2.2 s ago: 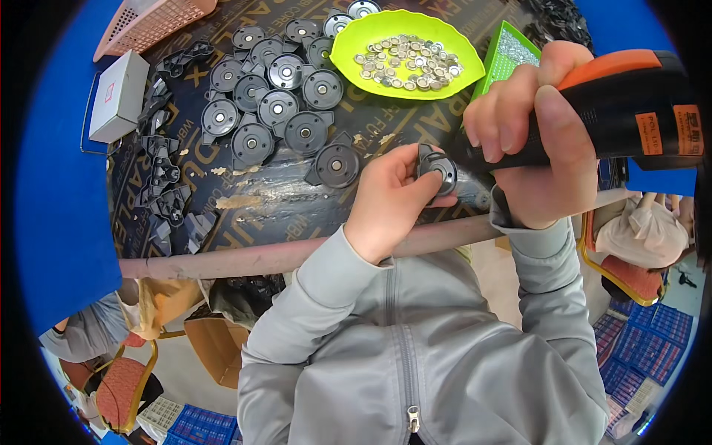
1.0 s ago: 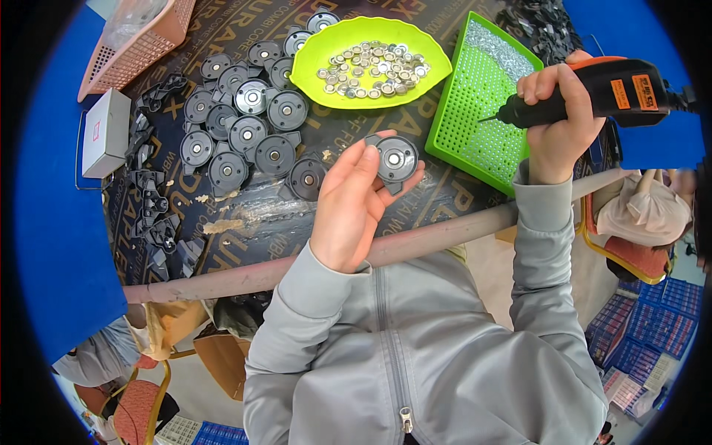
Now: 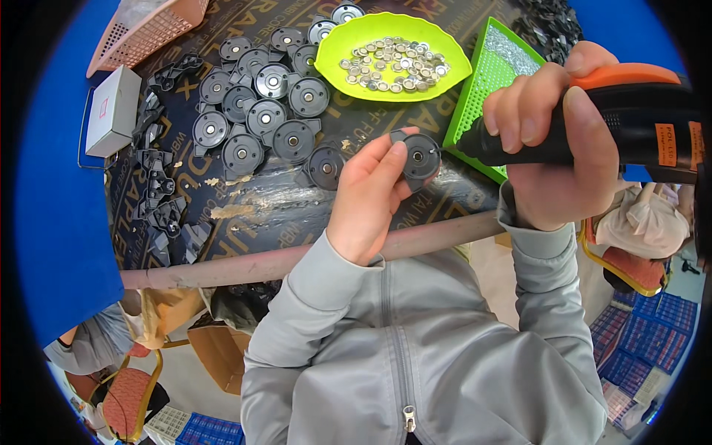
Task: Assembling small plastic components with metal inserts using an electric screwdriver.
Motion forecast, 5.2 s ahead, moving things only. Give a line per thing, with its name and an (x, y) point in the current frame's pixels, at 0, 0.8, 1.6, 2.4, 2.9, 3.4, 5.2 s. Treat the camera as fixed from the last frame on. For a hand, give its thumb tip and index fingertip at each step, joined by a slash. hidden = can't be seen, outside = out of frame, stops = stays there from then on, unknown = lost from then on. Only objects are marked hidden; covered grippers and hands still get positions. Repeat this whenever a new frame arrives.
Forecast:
black and orange electric screwdriver: (601, 125) (593, 116) (606, 141) (614, 161) (590, 192) (579, 204) (605, 204)
round dark gray plastic part: (326, 168) (326, 168) (326, 168) (326, 168) (326, 168) (326, 168) (337, 186)
right hand: (590, 110)/(573, 46) (540, 103)/(540, 56) (580, 120)/(585, 95) (624, 143)/(624, 104) (586, 178)/(589, 115) (553, 190)/(565, 134) (591, 215)/(588, 152)

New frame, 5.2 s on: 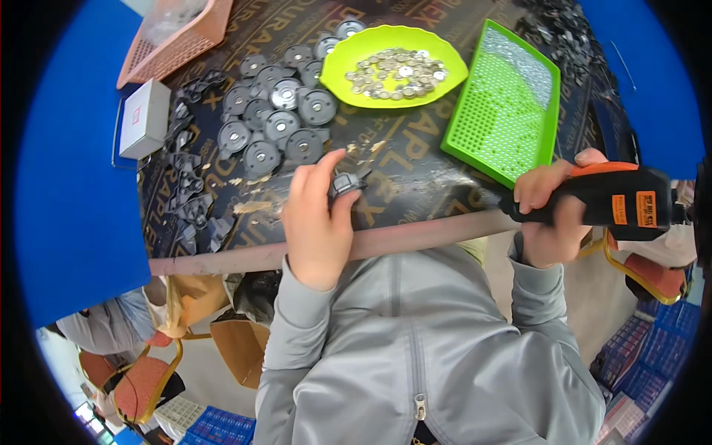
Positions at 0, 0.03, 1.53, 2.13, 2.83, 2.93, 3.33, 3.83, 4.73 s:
black and orange electric screwdriver: (601, 198) (606, 199) (602, 188) (564, 193) (544, 197) (555, 198) (615, 146) (606, 125) (611, 165)
round dark gray plastic part: (346, 185) (354, 186) (419, 185) (422, 188) (418, 188) (420, 188) (405, 178) (410, 180) (413, 177)
left hand: (354, 191)/(340, 156) (359, 197)/(349, 160) (431, 188)/(428, 164) (433, 189)/(431, 168) (430, 190)/(428, 170) (430, 188)/(429, 169) (416, 178)/(413, 150) stops
right hand: (583, 209)/(583, 146) (609, 231)/(591, 146) (668, 256)/(636, 114) (633, 266)/(574, 102) (585, 244)/(527, 129) (598, 239)/(546, 117) (642, 154)/(610, 96) (603, 111)/(584, 81) (675, 193)/(629, 93)

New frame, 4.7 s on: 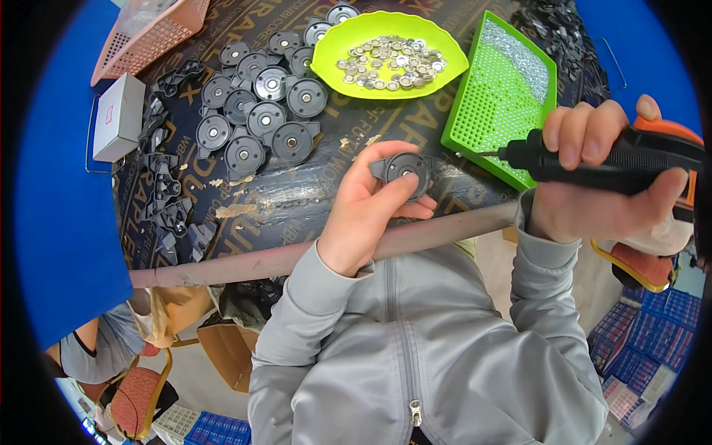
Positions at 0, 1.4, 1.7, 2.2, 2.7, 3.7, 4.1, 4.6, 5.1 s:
black and orange electric screwdriver: (617, 165) (586, 186) (583, 187) (593, 194) (606, 188) (603, 206) (597, 211) (612, 200) (617, 215)
round dark gray plastic part: (406, 175) (407, 178) (406, 179) (402, 184) (391, 198) (391, 203) (393, 212) (405, 201) (414, 224)
left hand: (409, 178)/(409, 149) (412, 182)/(412, 150) (411, 179)/(412, 152) (407, 171)/(412, 157) (424, 192)/(431, 174) (418, 189)/(422, 176) (419, 193)/(423, 179) (409, 198)/(416, 167) (416, 221)/(410, 197)
right hand: (677, 194)/(639, 97) (658, 276)/(621, 102) (658, 279)/(617, 89) (663, 277)/(635, 113) (683, 248)/(643, 101) (663, 288)/(658, 128) (664, 293)/(652, 118) (671, 239)/(657, 157) (659, 237)/(631, 157)

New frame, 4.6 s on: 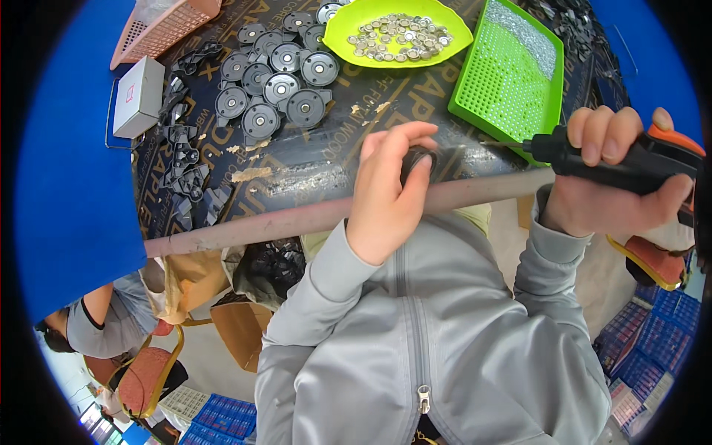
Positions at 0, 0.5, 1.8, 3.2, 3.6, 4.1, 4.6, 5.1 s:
black and orange electric screwdriver: (621, 159) (627, 175) (580, 184) (606, 66) (605, 67) (613, 142) (595, 140) (585, 141)
round dark gray plastic part: (417, 165) (426, 188) (429, 187) (407, 136) (412, 144) (416, 142) stops
left hand: (421, 162)/(427, 131) (428, 186)/(422, 161) (436, 210)/(431, 165) (407, 130)/(414, 110) (417, 141)/(423, 122) (423, 143)/(428, 125) stops
right hand: (683, 205)/(661, 112) (671, 201)/(635, 113) (597, 205)/(540, 109) (633, 88)/(578, 37) (632, 90)/(575, 37) (681, 227)/(628, 52) (655, 236)/(593, 59) (642, 238)/(591, 82)

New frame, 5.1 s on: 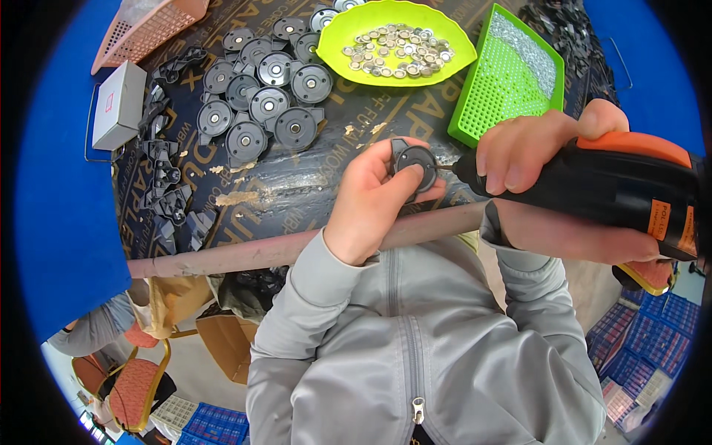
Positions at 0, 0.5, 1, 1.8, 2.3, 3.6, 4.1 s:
black and orange electric screwdriver: (595, 184) (612, 206) (627, 193) (636, 212) (624, 125) (625, 196) (608, 190)
round dark gray plastic part: (245, 141) (245, 141) (245, 141) (247, 180) (419, 167) (427, 173) (432, 176)
left hand: (420, 167)/(427, 150) (421, 179)/(428, 155) (252, 290)/(244, 270) (254, 185)/(236, 156) (423, 164)/(426, 147) (438, 175)/(440, 154) (441, 175)/(443, 157)
right hand: (638, 278)/(610, 125) (655, 299)/(643, 131) (642, 234)/(615, 144) (655, 220)/(638, 164) (614, 103)/(604, 83) (665, 238)/(640, 111) (639, 211)/(604, 87)

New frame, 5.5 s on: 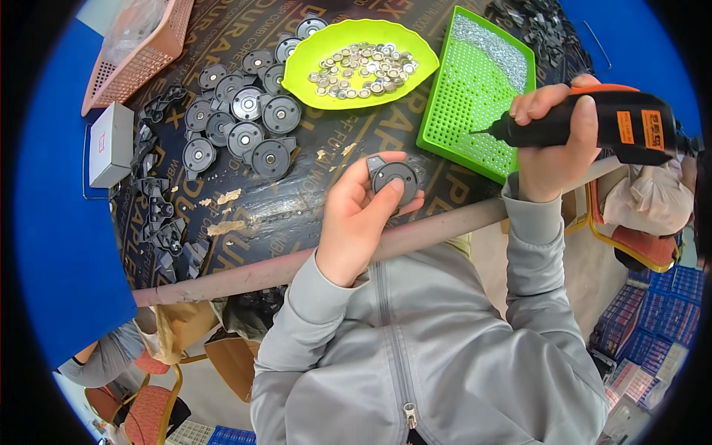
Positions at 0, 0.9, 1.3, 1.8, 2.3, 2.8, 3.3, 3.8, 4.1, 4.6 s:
black and orange electric screwdriver: (592, 120) (605, 144) (578, 199) (565, 212) (576, 217) (591, 121) (583, 118) (594, 209) (554, 232) (546, 225)
left hand: (399, 182)/(403, 157) (399, 183)/(405, 157) (403, 184)/(406, 159) (399, 185)/(403, 163) (403, 188)/(408, 166) (363, 159)/(393, 147) (374, 162)/(397, 150) (378, 163)/(397, 147) (383, 167)/(396, 148) (387, 168)/(398, 149)
right hand: (590, 105)/(573, 76) (634, 138)/(605, 78) (625, 229)/(582, 110) (593, 229)/(553, 120) (602, 245)/(580, 133) (585, 108)/(571, 74) (570, 103)/(558, 72) (643, 252)/(625, 138) (581, 301)/(576, 165) (575, 275)/(550, 144)

